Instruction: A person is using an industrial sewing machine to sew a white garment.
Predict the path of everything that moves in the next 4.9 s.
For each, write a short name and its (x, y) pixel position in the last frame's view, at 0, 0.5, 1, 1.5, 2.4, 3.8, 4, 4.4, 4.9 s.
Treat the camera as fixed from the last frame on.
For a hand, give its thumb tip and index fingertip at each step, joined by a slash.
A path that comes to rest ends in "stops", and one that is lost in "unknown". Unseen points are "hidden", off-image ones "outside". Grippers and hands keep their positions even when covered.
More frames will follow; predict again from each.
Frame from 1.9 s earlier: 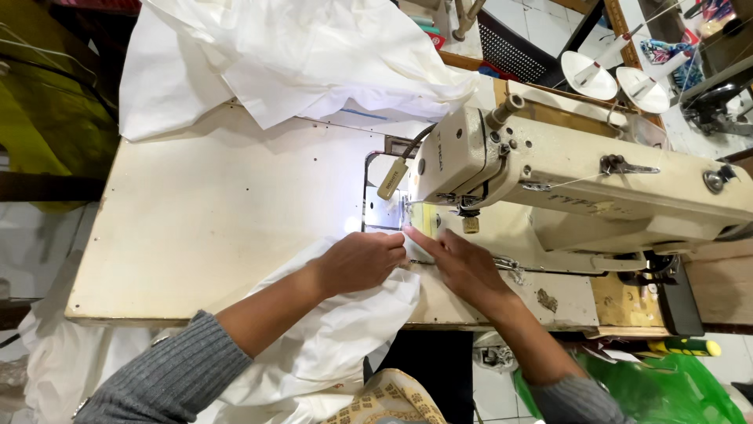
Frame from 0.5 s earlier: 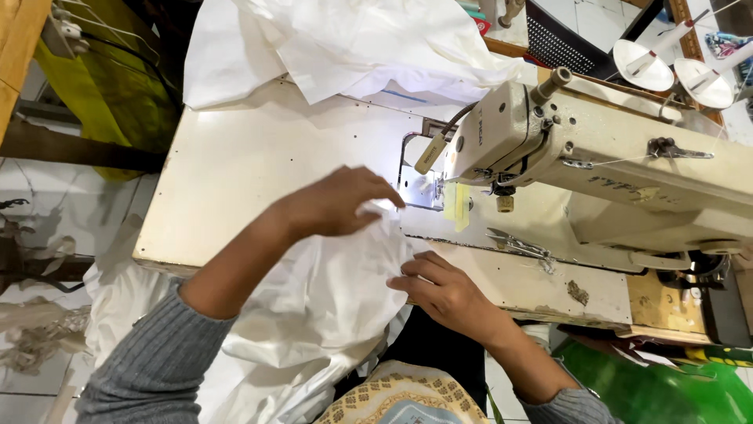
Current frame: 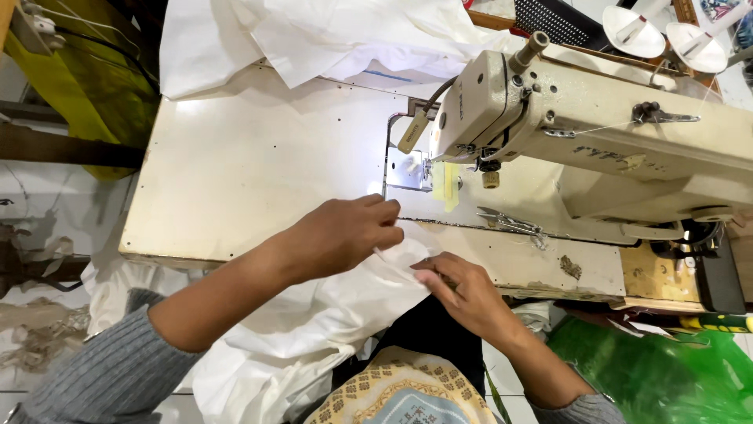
white garment with red logo: (296, 320) (275, 327) (303, 316) (308, 311) (292, 319) (311, 295) (322, 287) (331, 280) (325, 284)
left hand: (371, 240)/(382, 244) (352, 307)/(360, 304) (382, 238)/(384, 221) (391, 234)/(392, 241) (348, 250)/(367, 258) (335, 195)/(348, 189) (384, 171)/(390, 175) (390, 217)/(402, 219) (399, 240)/(410, 214)
right hand: (416, 272)/(412, 267) (419, 260)/(411, 254) (403, 277)/(393, 258) (435, 294)/(432, 280) (412, 266)/(402, 275) (386, 236)/(382, 229) (411, 218)/(405, 208) (430, 224)/(433, 202) (418, 234)/(422, 229)

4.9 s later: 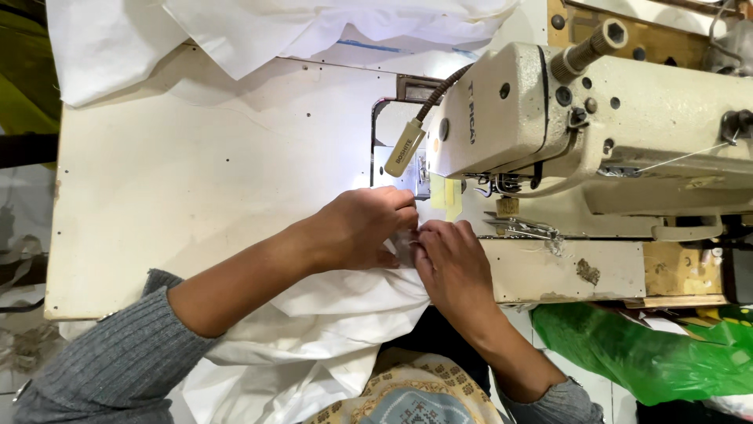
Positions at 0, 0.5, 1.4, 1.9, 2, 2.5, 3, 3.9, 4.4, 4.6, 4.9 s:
white garment with red logo: (312, 318) (322, 309) (312, 319) (305, 329) (305, 329) (294, 317) (315, 283) (323, 252) (308, 260) stops
left hand: (394, 257)/(406, 225) (411, 221)/(409, 213) (405, 221)/(401, 228) (394, 241)/(401, 241) (395, 243)/(399, 242) (414, 307)/(389, 251) (405, 218)/(395, 190) (401, 195)/(429, 172) (389, 238)/(396, 234) (392, 226)/(400, 222) (403, 221)/(405, 216)
right hand: (417, 248)/(421, 241) (431, 225)/(429, 222) (424, 238)/(423, 236) (402, 255)/(401, 250) (401, 257)/(398, 252) (412, 279)/(402, 259) (406, 220)/(415, 189) (405, 225)/(431, 193) (416, 215)/(428, 200) (421, 212)/(426, 199) (416, 219)/(415, 210)

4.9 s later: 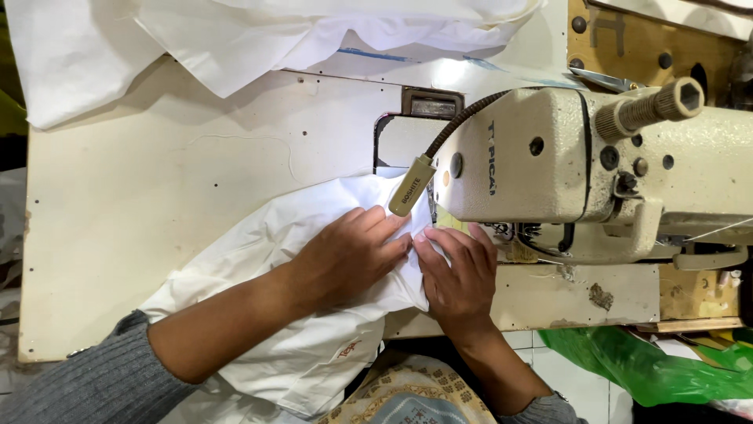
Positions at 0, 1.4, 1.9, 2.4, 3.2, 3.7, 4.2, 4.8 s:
white garment with red logo: (300, 292) (291, 301) (290, 300) (309, 273) (307, 276) (309, 278) (299, 278) (300, 277)
left hand: (402, 248)/(405, 240) (403, 242)/(402, 245) (382, 262)/(402, 241) (397, 234)/(432, 224) (396, 234)/(423, 223) stops
right hand: (417, 247)/(416, 237) (412, 257)/(410, 237) (411, 262)/(415, 242) (424, 250)/(436, 222) (428, 246)/(435, 221) (454, 216)/(463, 190) (436, 235)/(434, 215) (430, 245)/(426, 222)

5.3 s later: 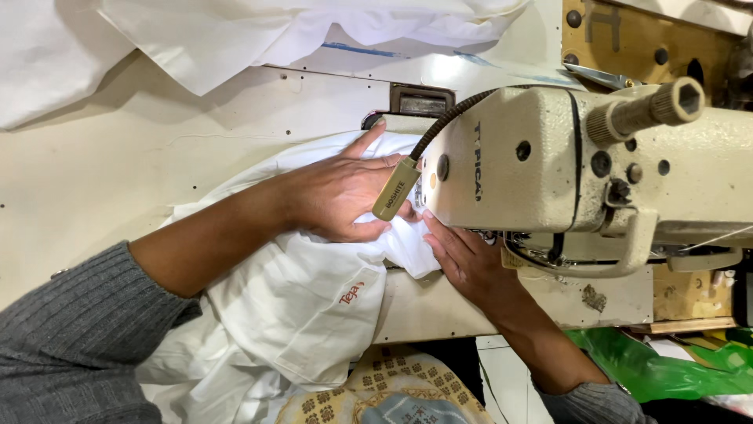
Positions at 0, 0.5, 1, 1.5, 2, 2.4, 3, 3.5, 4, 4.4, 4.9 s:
white garment with red logo: (292, 273) (294, 270) (264, 321) (272, 341) (267, 352) (263, 334) (266, 313) (264, 303) (264, 303) (267, 307) (260, 303)
left hand: (387, 229)/(409, 220) (386, 225)/(413, 218) (396, 309)/(400, 292) (389, 294)/(394, 253) (394, 306)/(410, 282) (407, 315)/(410, 293) (392, 296)/(403, 290) (401, 283)/(434, 225) (389, 288)/(412, 270) (411, 315)/(413, 305) (414, 325)/(412, 318)
right hand: (424, 244)/(415, 222) (427, 241)/(420, 221) (429, 292)/(433, 289) (450, 239)/(445, 236) (435, 281)/(436, 273) (437, 302)/(443, 304) (452, 316)/(437, 308) (449, 320)/(437, 309) (439, 325)/(424, 316) (435, 321)/(429, 318) (418, 267)/(411, 275)

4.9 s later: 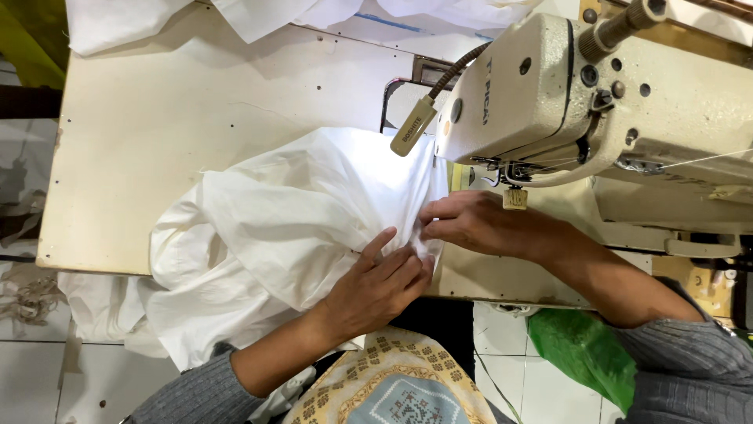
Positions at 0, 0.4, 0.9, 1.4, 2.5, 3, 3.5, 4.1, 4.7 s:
white garment with red logo: (285, 241) (284, 242) (285, 241) (288, 242) (291, 234) (285, 233) (282, 230) (285, 218) (298, 244)
left hand: (423, 276)/(421, 273) (424, 275)/(422, 274) (426, 273)/(427, 267) (420, 271)/(426, 269) (428, 246)/(431, 218) (431, 243)/(432, 213) (430, 230)/(422, 207) (427, 193)/(428, 171) (385, 114)/(389, 110)
right hand: (432, 227)/(423, 234) (425, 229)/(424, 239) (429, 237)/(436, 243) (435, 249)/(424, 244) (449, 262)/(431, 250) (443, 258)/(427, 247) (446, 247)/(427, 232) (440, 214)/(426, 200) (426, 206)/(440, 204)

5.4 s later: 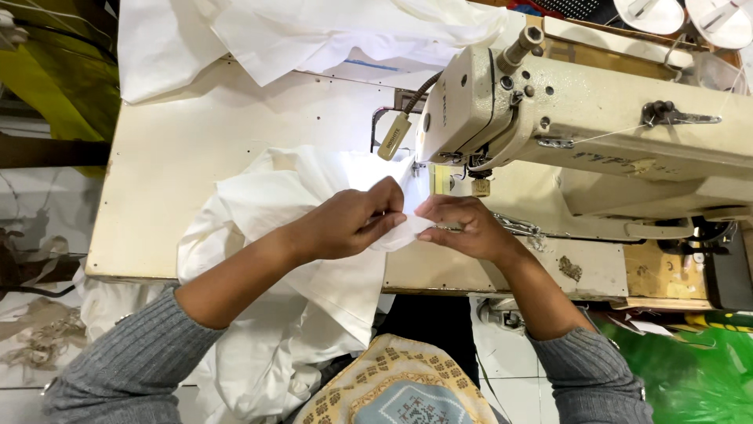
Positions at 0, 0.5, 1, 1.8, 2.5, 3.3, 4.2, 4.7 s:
white garment with red logo: (294, 261) (292, 260) (292, 257) (302, 252) (297, 248) (300, 245) (298, 255) (298, 255)
left hand: (397, 217)/(396, 212) (389, 236)/(391, 227) (395, 235)/(400, 234) (403, 263)/(403, 259) (417, 251)/(405, 253) (416, 256)/(416, 249) (401, 266)/(415, 242) (399, 259)/(410, 251)
right hand: (422, 236)/(419, 232) (429, 207)/(423, 198) (414, 241)/(413, 230) (430, 251)/(420, 241) (428, 226)/(422, 223) (434, 238)/(417, 232) (406, 225)/(414, 230) (430, 251)/(404, 233)

